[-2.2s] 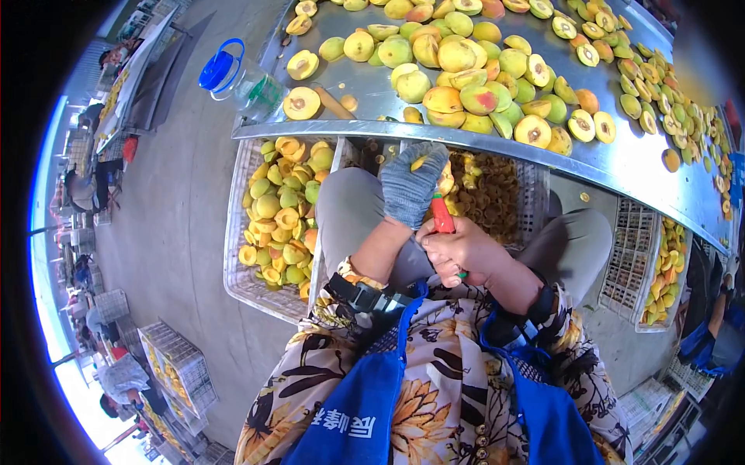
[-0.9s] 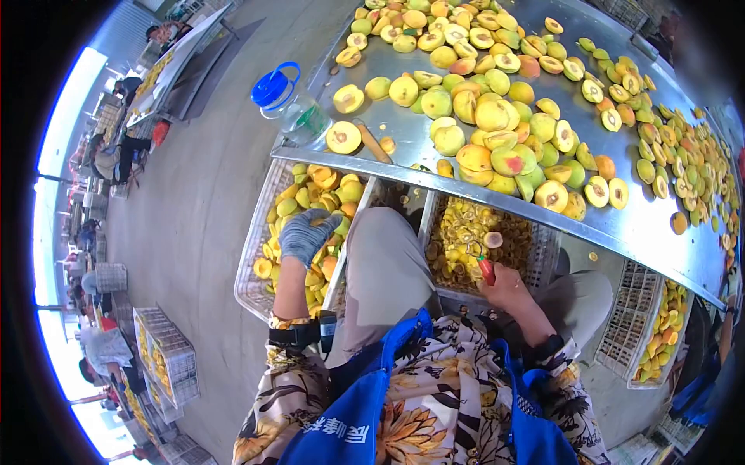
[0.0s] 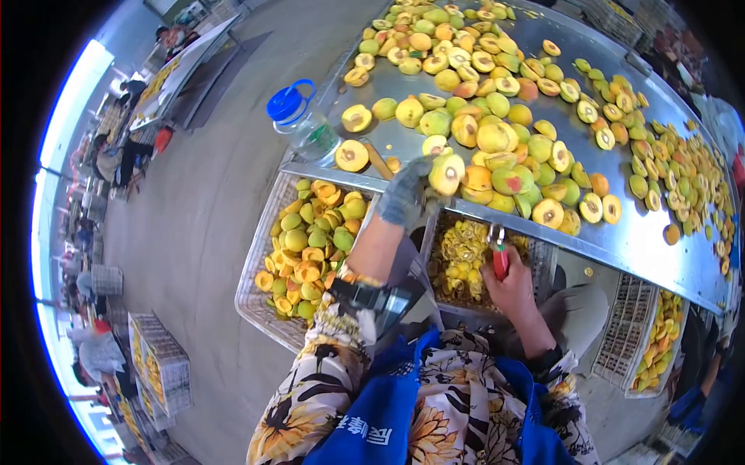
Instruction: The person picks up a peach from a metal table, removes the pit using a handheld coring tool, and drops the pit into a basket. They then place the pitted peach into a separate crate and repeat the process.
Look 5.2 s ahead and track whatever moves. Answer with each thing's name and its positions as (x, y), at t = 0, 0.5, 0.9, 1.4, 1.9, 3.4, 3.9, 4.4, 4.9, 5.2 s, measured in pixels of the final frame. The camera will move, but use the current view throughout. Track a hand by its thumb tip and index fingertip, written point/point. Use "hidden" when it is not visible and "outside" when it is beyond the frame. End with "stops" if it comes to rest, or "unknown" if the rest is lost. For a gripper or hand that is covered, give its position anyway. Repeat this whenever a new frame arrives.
red-handled coring tool: (499, 258) (489, 236) (479, 258) (481, 267) (478, 273) (470, 300) (497, 278) (510, 229) (470, 260) (475, 262)
yellow-green peach half: (447, 173) (467, 234) (462, 232) (478, 239) (470, 247) hidden hidden hidden hidden hidden
pale yellow-green peach half: (435, 146) (435, 146) (435, 146) (435, 146) (435, 146) (435, 146) (455, 152) (482, 223) (464, 228) (473, 230)
left hand: (433, 164)/(444, 158) (463, 221)/(466, 209) (440, 202)/(461, 209) (459, 216)/(476, 215) (474, 210)/(488, 228) (344, 219)/(336, 212) (463, 163)/(444, 133) (482, 234)/(480, 202) (448, 204)/(462, 202) (457, 212)/(472, 209)
right hand: (483, 269)/(498, 248) (467, 241)/(469, 237) (464, 270)/(485, 248) (469, 281)/(483, 272) (468, 290)/(476, 279) (476, 306)/(476, 300) (491, 287)/(499, 278) (488, 229)/(479, 229) (460, 271)/(475, 264) (465, 273)/(478, 266)

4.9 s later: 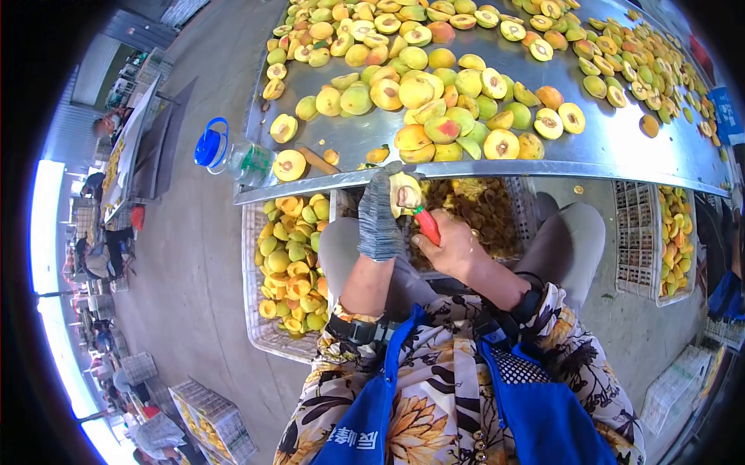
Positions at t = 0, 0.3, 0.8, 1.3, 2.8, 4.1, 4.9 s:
red-handled coring tool: (426, 223) (431, 224) (435, 225) (430, 235) (461, 233) (440, 218) (443, 242)
pale yellow-green peach half: (404, 194) (416, 192) (420, 194) (409, 211) hidden hidden hidden
green-skinned peach half: (356, 100) (356, 100) (356, 100) (356, 100) hidden (405, 192) (424, 221)
left hand: (378, 176)/(395, 169) (393, 180)/(410, 171) (396, 180)/(414, 172) (397, 176)/(419, 179) (361, 114)/(358, 85) (373, 177)/(395, 170) (435, 186)/(442, 187)
right hand: (418, 238)/(433, 225) (423, 238)/(436, 226) (429, 237)/(439, 226) (429, 250)/(429, 239) (465, 243)/(468, 233) (424, 230)/(437, 221) (443, 255)/(444, 246)

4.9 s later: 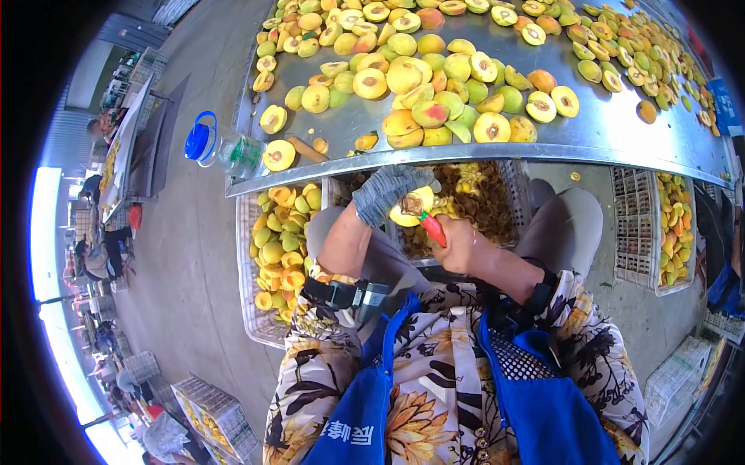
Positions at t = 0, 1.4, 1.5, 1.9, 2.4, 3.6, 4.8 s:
red-handled coring tool: (432, 228) (414, 234) (426, 232) (441, 236) (423, 198) (424, 217) (421, 207)
green-skinned peach half: (411, 206) (402, 203) (355, 201) hidden hidden hidden hidden
yellow peach half: (315, 99) (315, 99) (315, 99) (315, 99) (330, 132) (404, 187) (311, 223)
left hand: (421, 169)/(429, 170) (382, 174)/(402, 175) (337, 182)/(352, 181) (307, 135)/(290, 116) (312, 117)/(331, 114) (390, 164)/(405, 167) (279, 194)/(309, 196)
right hand: (432, 241)/(434, 231) (409, 266)/(401, 264) (422, 263)/(412, 261) (448, 247)/(450, 237) (416, 211)/(423, 198) (421, 246)/(419, 246) (409, 221)/(413, 203)

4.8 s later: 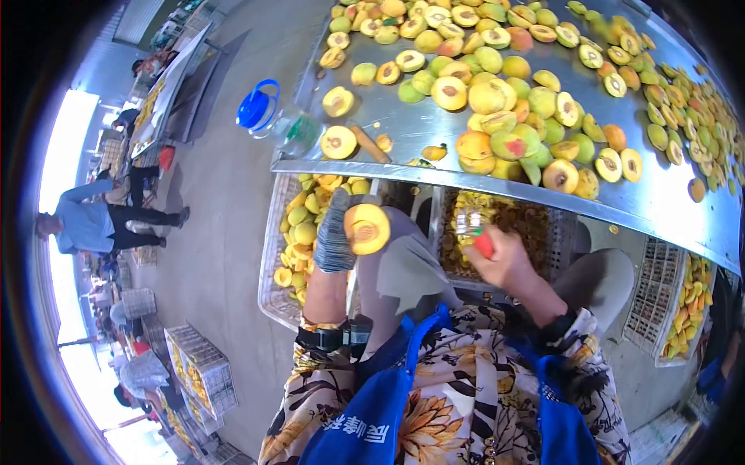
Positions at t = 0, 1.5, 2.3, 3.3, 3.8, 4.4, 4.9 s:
red-handled coring tool: (481, 242) (492, 274) (550, 214) (509, 232) (512, 240) (498, 253) (493, 254)
yellow peach half: (365, 229) (297, 265) hidden hidden hidden hidden hidden
large orange peach half: (474, 145) (474, 145) (480, 139) (486, 197) (503, 206) (499, 222) (492, 215)
left hand: (339, 192)/(370, 201) (314, 264)/(290, 249) (476, 127)/(480, 117) (464, 168)/(480, 173) (490, 188)/(493, 171) (496, 192)/(503, 188) (486, 191)/(491, 184)
right hand: (466, 253)/(474, 235) (488, 296)/(503, 277) (535, 228)/(555, 201) (498, 248)/(517, 239) (502, 257)/(521, 248) (500, 274)/(509, 258) (479, 286)/(479, 281)

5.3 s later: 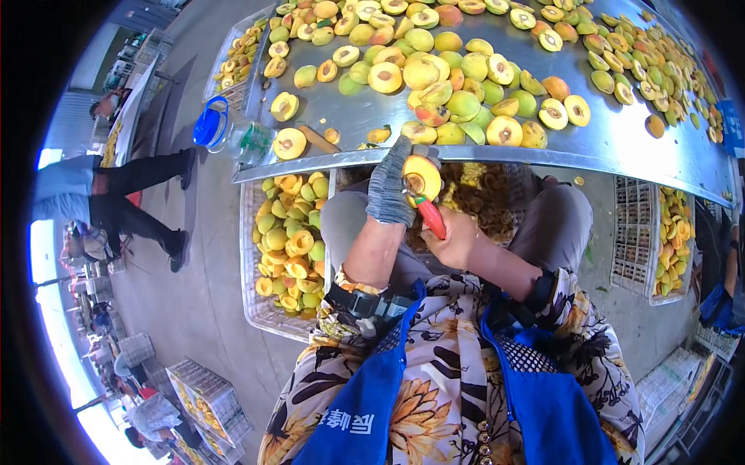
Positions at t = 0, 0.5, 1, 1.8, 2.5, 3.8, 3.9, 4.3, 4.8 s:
red-handled coring tool: (430, 215) (425, 217) (412, 220) (473, 208) (420, 168) (422, 218) (416, 220) (449, 173) (427, 183)
large orange peach half: (420, 179) (417, 179) (399, 177) hidden hidden hidden hidden hidden hidden
yellow blushed peach half: (419, 133) (419, 133) (419, 133) (420, 131) (390, 165) (408, 179) (410, 179) (415, 195) (399, 166)
left hand: (403, 140)/(416, 144) (401, 137)/(423, 149) (383, 149)/(395, 149) (439, 142)/(420, 127) (362, 146)/(378, 135) (383, 144)/(407, 145) (384, 136)/(415, 146) (387, 125)/(431, 144) (372, 142)/(388, 133)
right hand: (429, 226)/(428, 223) (419, 253)/(413, 245) (410, 260)/(400, 252) (471, 222)/(476, 209) (402, 181)/(409, 181) (427, 232)/(434, 216) (423, 237)/(429, 221) (433, 192)/(446, 170) (414, 192)/(423, 183)

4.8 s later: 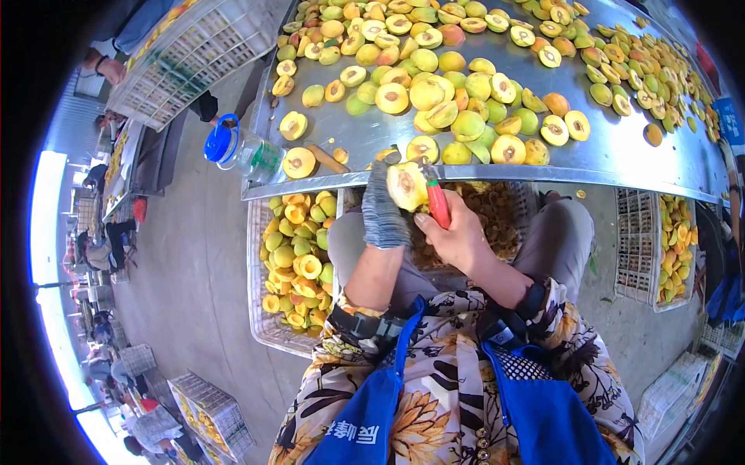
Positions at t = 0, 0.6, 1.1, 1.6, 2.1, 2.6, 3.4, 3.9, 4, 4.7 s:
red-handled coring tool: (436, 202) (439, 217) (438, 228) (433, 227) (426, 231) (427, 233) (470, 238) (568, 155) (531, 167) (486, 193)
yellow blushed peach half: (407, 186) (418, 192) (417, 203) (422, 197) (421, 202) (420, 198) hidden hidden hidden hidden
yellow peach half: (423, 150) (423, 150) (423, 150) (423, 150) (423, 150) (423, 150) (445, 153) (464, 156) (487, 185) (426, 188)
left hand: (382, 162)/(398, 154) (394, 167)/(412, 162) (414, 161)/(435, 178) (413, 169)/(423, 169) (416, 180)/(424, 175) (404, 175)/(415, 171) (441, 159)/(427, 139) (469, 179)/(459, 123) (483, 210)/(491, 143) (379, 147)/(421, 143)
right hand: (424, 211)/(432, 203) (437, 232)/(446, 218) (441, 246)/(441, 228) (428, 244)/(431, 232) (419, 259)/(419, 255) (422, 266)/(413, 260) (473, 252)/(479, 241) (547, 162)/(549, 149) (516, 182)/(512, 164) (465, 207)/(477, 185)

